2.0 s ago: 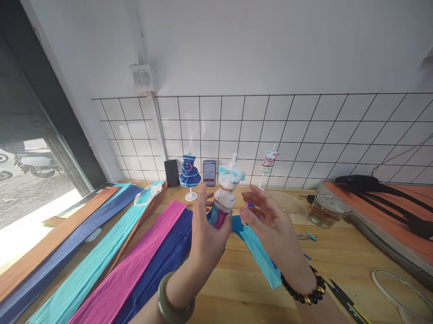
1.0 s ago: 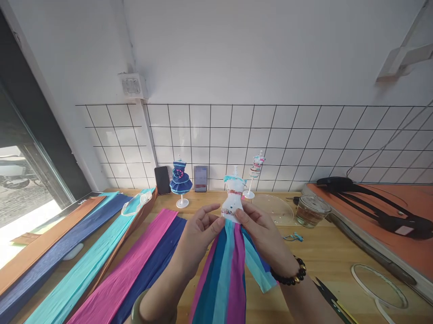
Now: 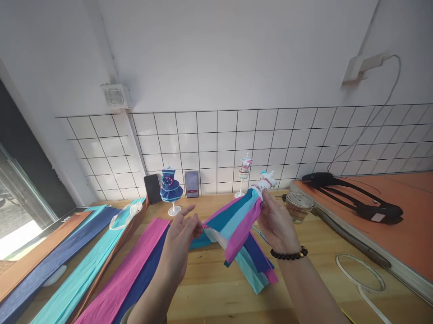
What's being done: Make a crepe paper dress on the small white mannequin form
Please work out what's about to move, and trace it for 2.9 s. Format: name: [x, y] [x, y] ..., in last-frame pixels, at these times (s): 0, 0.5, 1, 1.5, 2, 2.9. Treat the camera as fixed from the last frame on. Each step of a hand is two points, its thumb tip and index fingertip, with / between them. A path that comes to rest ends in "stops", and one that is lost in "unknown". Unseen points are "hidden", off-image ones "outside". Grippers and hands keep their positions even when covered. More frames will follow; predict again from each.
white mannequin form with long striped crepe paper skirt: [254, 194] [239, 206] [216, 228] [212, 226] [211, 226] [220, 236]
left hand: [197, 212]/[195, 206] [201, 214]/[200, 209] [214, 223]/[213, 211] [215, 225]/[214, 212] [210, 221]/[205, 206] [207, 222]/[220, 216]
right hand: [263, 189]/[257, 188] [246, 198]/[237, 191] [219, 221]/[208, 210] [219, 229]/[209, 204] [222, 222]/[213, 205] [224, 212]/[215, 221]

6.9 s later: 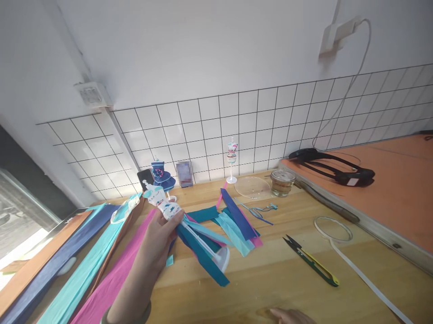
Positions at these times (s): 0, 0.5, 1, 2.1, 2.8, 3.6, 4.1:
white mannequin form with long striped crepe paper skirt: [177, 219] [180, 250] hidden [225, 238] [218, 248] [215, 246] [213, 246]
left hand: [185, 211]/[180, 206] [186, 238]/[188, 245] unknown

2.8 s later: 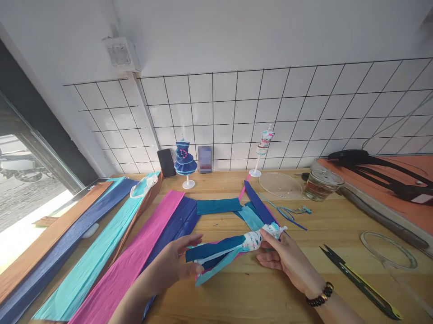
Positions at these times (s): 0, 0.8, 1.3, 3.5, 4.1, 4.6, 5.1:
thin roll of white double-sided tape: [388, 250] [388, 250] [388, 250] [382, 238] [245, 243] [239, 243] [259, 233]
left hand: [202, 265]/[203, 235] [199, 268]/[200, 237] [196, 254]/[195, 236] unknown
right hand: [258, 230]/[265, 235] [261, 248]/[252, 236] [246, 246]/[238, 232] [384, 260]/[381, 261] [243, 264]/[234, 268] [234, 261]/[227, 266] [251, 251]/[245, 252]

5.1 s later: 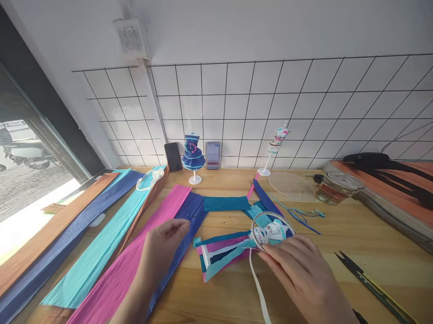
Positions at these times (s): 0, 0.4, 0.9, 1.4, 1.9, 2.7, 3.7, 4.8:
thin roll of white double-sided tape: [273, 235] [278, 239] [262, 246] [263, 259] [279, 291] [263, 279] [242, 248] [248, 239]
left hand: [191, 225]/[190, 236] [198, 229]/[193, 240] [237, 285]/[228, 261] [217, 284]/[230, 268] [217, 304]/[227, 295] [196, 265]/[197, 260] [214, 282]/[215, 265] [193, 230]/[189, 238]
right hand: [269, 254]/[262, 255] [278, 265]/[271, 262] [255, 273]/[249, 271] [255, 284]/[250, 281] [266, 303]/[261, 292] [254, 268]/[252, 281] [230, 229]/[228, 241] [233, 214]/[242, 228]

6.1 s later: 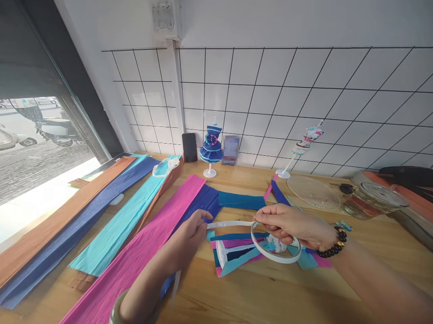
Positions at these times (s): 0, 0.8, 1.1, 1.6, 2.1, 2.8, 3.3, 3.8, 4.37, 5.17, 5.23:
thin roll of white double-sided tape: [276, 241] [266, 244] [261, 245] [262, 245] [261, 245] [274, 243] [287, 241] [289, 241] [287, 244] stops
left hand: [209, 224]/[213, 225] [201, 227]/[211, 227] [195, 229]/[203, 232] [218, 239]/[210, 232] [215, 235]/[217, 241] [210, 230]/[216, 230] [209, 223]/[210, 226] [209, 231]/[209, 236] [210, 236]/[214, 238] [214, 247]/[217, 235] [216, 250]/[218, 235]
right hand: [253, 213]/[263, 225] [244, 215]/[250, 228] [240, 217]/[241, 230] [241, 218]/[242, 232] [241, 216]/[241, 228] [254, 215]/[262, 223] [264, 219]/[270, 227] [264, 223]/[269, 230] [261, 225]/[270, 232] stops

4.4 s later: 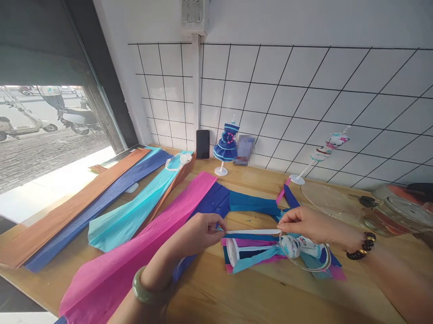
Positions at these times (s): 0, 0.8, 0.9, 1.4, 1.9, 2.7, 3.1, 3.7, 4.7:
thin roll of white double-sided tape: [304, 250] [300, 249] [301, 250] [302, 250] [306, 253] [303, 240] [302, 239] [301, 242] [300, 241]
left hand: [223, 232]/[227, 235] [228, 244]/[230, 232] [229, 246]/[231, 232] [232, 245]/[227, 229] [226, 228]/[219, 241] [225, 222]/[218, 242] [230, 222]/[224, 243] [227, 224]/[224, 244] [231, 224]/[226, 244]
right hand: [275, 228]/[283, 235] [272, 229]/[281, 235] [272, 229]/[281, 235] [278, 224]/[282, 230] [284, 223]/[283, 230] [280, 225]/[287, 237] [280, 225]/[290, 237] [279, 230]/[287, 242] [280, 230]/[286, 242]

